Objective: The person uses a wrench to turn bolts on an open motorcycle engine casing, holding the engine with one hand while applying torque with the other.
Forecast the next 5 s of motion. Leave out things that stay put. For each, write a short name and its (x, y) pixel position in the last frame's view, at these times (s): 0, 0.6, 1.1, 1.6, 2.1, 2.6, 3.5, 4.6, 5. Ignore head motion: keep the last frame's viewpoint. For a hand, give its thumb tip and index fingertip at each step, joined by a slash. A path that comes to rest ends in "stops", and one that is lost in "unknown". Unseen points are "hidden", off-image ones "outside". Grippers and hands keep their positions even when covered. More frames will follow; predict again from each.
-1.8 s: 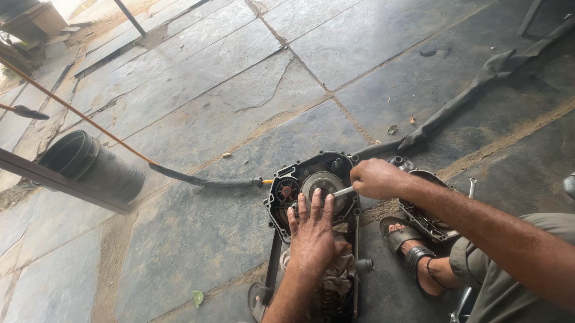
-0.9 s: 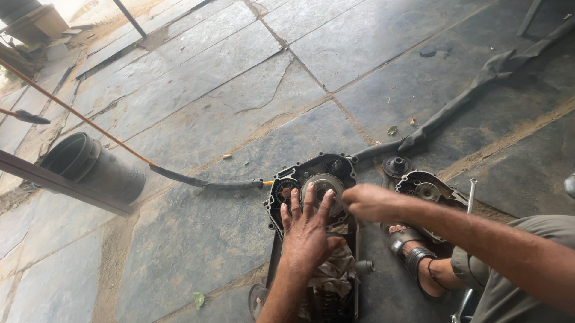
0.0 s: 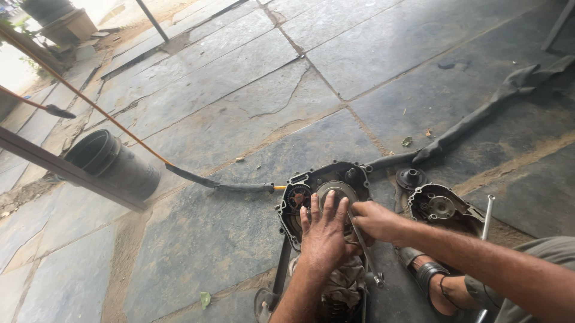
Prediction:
silver ring wrench: (360, 239) (371, 186) (372, 203) (368, 211) (368, 198) (348, 235) (354, 232) (369, 226) (366, 238)
left hand: (359, 254)/(344, 198) (359, 247)/(339, 194) (358, 248)/(339, 195) (345, 243)/(329, 190) (346, 249)/(328, 197) (337, 242)/(322, 194) (342, 258)/(325, 205) (350, 267)/(331, 213) (351, 266)/(333, 209)
right hand: (353, 217)/(349, 219) (361, 189)/(364, 190) (360, 196)/(367, 198) (359, 209)/(352, 208) (357, 194)/(357, 198) (341, 227)/(338, 232) (349, 226)/(353, 233) (364, 223)/(362, 228) (355, 235)/(359, 243)

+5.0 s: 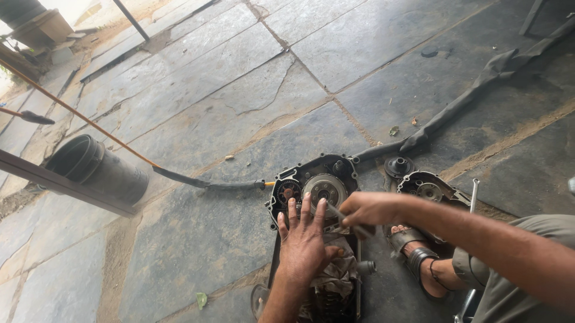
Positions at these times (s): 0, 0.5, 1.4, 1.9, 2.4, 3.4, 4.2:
silver ring wrench: (354, 225) (358, 181) (368, 190) (361, 222) (363, 185) (349, 214) (354, 181)
left hand: (341, 254)/(320, 199) (354, 255)/(326, 200) (351, 245)/(331, 192) (349, 246)/(330, 190) (347, 238)/(322, 187) (345, 236)/(324, 184) (337, 237)/(314, 188)
right hand: (344, 223)/(348, 230) (347, 185)/(350, 183) (358, 190)/(357, 193) (347, 210)/(350, 217) (350, 186)/(349, 185) (343, 202)/(346, 208) (342, 181)/(346, 182)

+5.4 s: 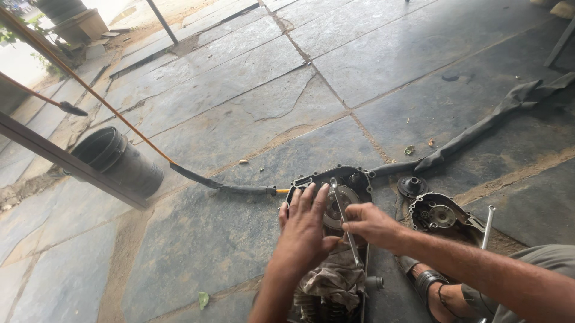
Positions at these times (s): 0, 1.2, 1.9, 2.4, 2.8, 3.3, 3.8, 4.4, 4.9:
silver ring wrench: (346, 224) (340, 219) (354, 221) (363, 216) (355, 223) (345, 222) (369, 213) (344, 256) (379, 221)
left hand: (340, 247)/(325, 184) (292, 270)/(274, 246) (271, 274)/(258, 265) (222, 298)/(213, 304) outside (260, 272)/(247, 276) (334, 257)/(317, 207) (334, 258)/(328, 209) (344, 266)/(339, 218)
right hand: (343, 227)/(342, 231) (338, 221)/(339, 227) (349, 220)/(352, 226) (362, 220)/(365, 221) (354, 226)/(358, 227) (346, 225)/(346, 227) (369, 214)/(370, 215) (341, 255)/(337, 254) (382, 220)/(372, 224)

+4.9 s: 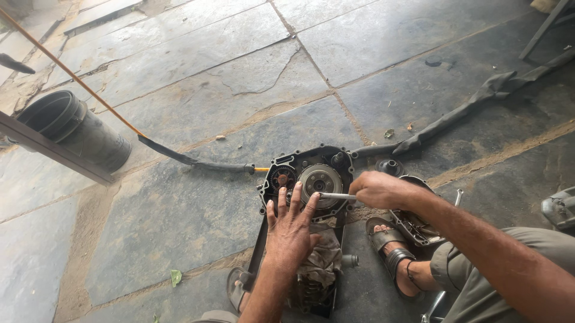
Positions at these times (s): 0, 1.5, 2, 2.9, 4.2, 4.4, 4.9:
silver ring wrench: (357, 197) (339, 235) (364, 179) (365, 175) (351, 168) (332, 214) (346, 191)
left hand: (320, 241)/(318, 194) (339, 233)/(325, 189) (340, 230)/(330, 179) (332, 221)/(323, 175) (325, 221)/(312, 173) (321, 220)/(311, 170) (313, 222)/(303, 176)
right hand: (360, 197)/(350, 201) (334, 213)/(329, 216) (353, 177)/(349, 178) (349, 172)/(343, 174) (339, 167)/(345, 170) (327, 210)/(328, 210) (342, 190)/(334, 194)

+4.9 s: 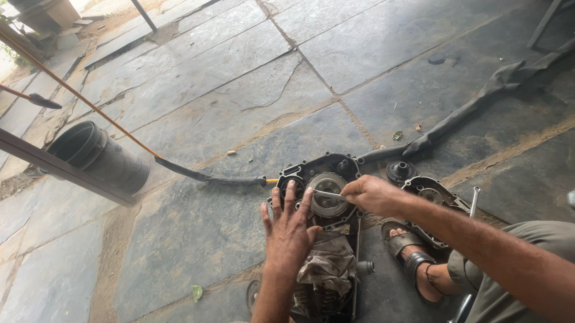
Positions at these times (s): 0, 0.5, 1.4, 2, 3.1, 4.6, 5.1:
silver ring wrench: (352, 199) (356, 182) (356, 183) (361, 228) (358, 224) (362, 189) (361, 182)
left hand: (321, 232)/(308, 187) (333, 238)/(316, 196) (340, 249)/(319, 201) (342, 249)/(325, 196) (346, 248)/(334, 197) (337, 232)/(312, 178) (337, 230)/(325, 183)
right hand: (347, 198)/(341, 202) (345, 187)/(352, 188) (349, 182)/(349, 184) (352, 220)/(353, 224) (349, 215)/(347, 219) (346, 188)/(339, 187) (348, 182)/(351, 181)

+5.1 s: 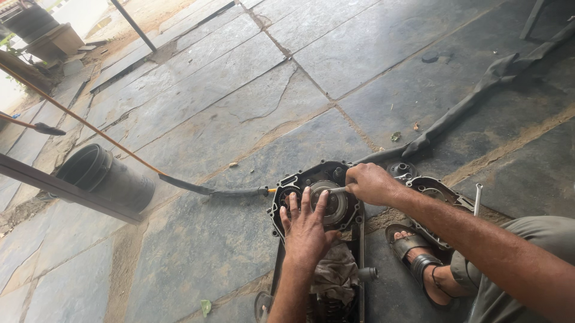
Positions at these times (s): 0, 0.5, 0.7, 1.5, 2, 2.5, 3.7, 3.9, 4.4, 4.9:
silver ring wrench: (361, 188) (348, 230) (343, 235) (358, 192) (350, 219) (353, 212) (357, 191) (355, 189) (354, 184) (342, 236)
left hand: (340, 237)/(325, 191) (340, 234)/(326, 188) (340, 235)/(326, 189) (331, 238)/(317, 193) (335, 238)/(315, 193) (335, 239)/(314, 192) (328, 236)/(315, 192) (332, 239)/(317, 193) (339, 242)/(315, 193) (339, 242)/(318, 195)
right hand: (348, 188)/(352, 187) (338, 212)/(337, 216) (337, 228)/(334, 232) (351, 193)/(353, 194) (345, 216)/(351, 220) (355, 216)/(350, 220) (356, 189)/(352, 190) (359, 188)/(354, 188) (353, 181)/(349, 182) (334, 233)/(332, 230)

